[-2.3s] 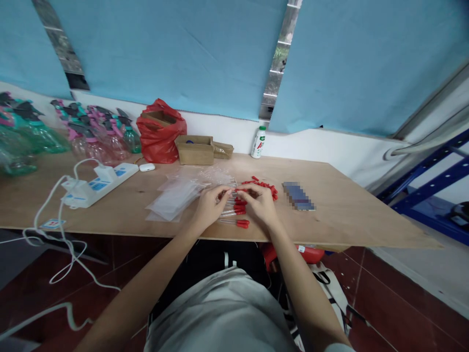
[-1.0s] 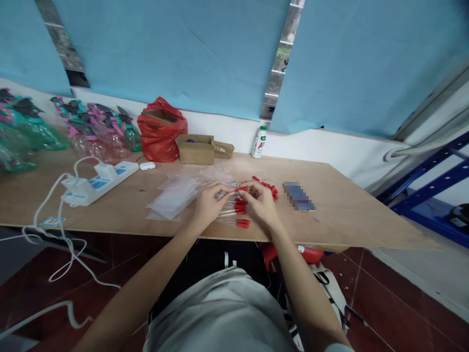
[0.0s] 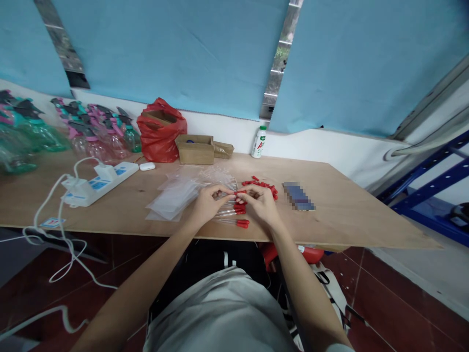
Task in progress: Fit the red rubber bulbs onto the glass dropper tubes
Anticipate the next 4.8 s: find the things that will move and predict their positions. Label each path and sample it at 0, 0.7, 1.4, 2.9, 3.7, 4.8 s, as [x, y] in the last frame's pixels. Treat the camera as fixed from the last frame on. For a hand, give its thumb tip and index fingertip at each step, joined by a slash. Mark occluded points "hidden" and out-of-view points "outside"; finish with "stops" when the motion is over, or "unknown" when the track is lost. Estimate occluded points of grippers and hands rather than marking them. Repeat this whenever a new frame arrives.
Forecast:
clear glass dropper tube: hidden hidden hidden hidden [231, 182] [198, 186]
left hand: [235, 197]/[233, 195] [204, 170]/[207, 187] [208, 173]/[209, 187] unknown
right hand: [237, 195]/[237, 193] [232, 196]/[232, 190] [233, 196]/[233, 194] [241, 195]/[239, 197] [238, 184]/[234, 186] [198, 197]/[200, 197]

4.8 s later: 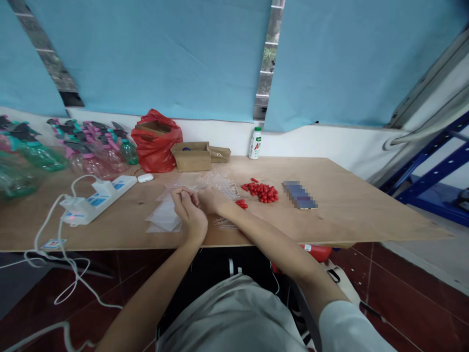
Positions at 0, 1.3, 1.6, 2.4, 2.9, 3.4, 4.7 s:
clear glass dropper tube: [196, 195] [209, 196] [215, 192] [227, 191] [225, 191] [226, 193] [224, 197]
left hand: [184, 190]/[191, 196] [207, 182]/[211, 189] [217, 189]/[221, 191] [227, 196]/[228, 191] [229, 198]/[230, 192] [229, 197]/[233, 193] [228, 197]/[228, 200]
right hand: [198, 205]/[200, 205] [236, 178]/[231, 177] [247, 185]/[244, 185] [236, 194]/[237, 191] [233, 195]/[235, 190] [234, 194]/[235, 193] [232, 198]/[233, 196]

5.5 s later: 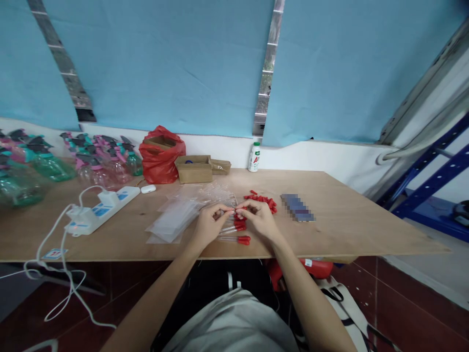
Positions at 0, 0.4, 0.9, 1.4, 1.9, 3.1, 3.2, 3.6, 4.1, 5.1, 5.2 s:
right hand: [236, 211]/[236, 211] [237, 210]/[236, 210] [236, 212]/[235, 208] [234, 211]/[235, 207] [234, 213]/[234, 209] [237, 216]/[238, 213] [237, 217]/[238, 214] [237, 220]/[237, 215] [237, 212]/[236, 209] stops

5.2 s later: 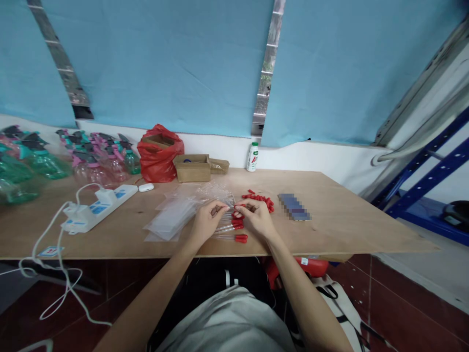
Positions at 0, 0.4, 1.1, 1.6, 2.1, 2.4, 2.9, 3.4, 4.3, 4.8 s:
left hand: [227, 207]/[227, 211] [226, 204]/[225, 209] [202, 188]/[215, 201] [204, 190]/[214, 204] [205, 192]/[216, 205] [205, 191]/[216, 205] [207, 192]/[217, 205] [209, 191]/[218, 205] [208, 191]/[219, 198] [217, 198]/[218, 200]

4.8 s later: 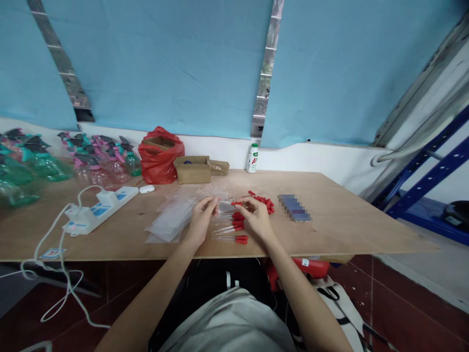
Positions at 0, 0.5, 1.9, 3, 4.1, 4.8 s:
clear glass dropper tube: [224, 202] [226, 213] hidden hidden hidden hidden
red rubber bulb: [236, 203] [238, 214] hidden hidden hidden hidden
clear glass dropper tube: hidden hidden [229, 192] [224, 207] stops
red rubber bulb: hidden hidden hidden [268, 199] [236, 208] [235, 208]
left hand: [217, 199]/[218, 202] [215, 203]/[217, 204] [217, 208]/[220, 202] [223, 209]/[224, 211] [228, 209]/[230, 213] [227, 208]/[229, 211]
right hand: [237, 206]/[236, 203] [240, 217]/[241, 216] [235, 197]/[234, 194] [266, 197]/[268, 199] [234, 209]/[232, 206] [232, 209]/[231, 209]

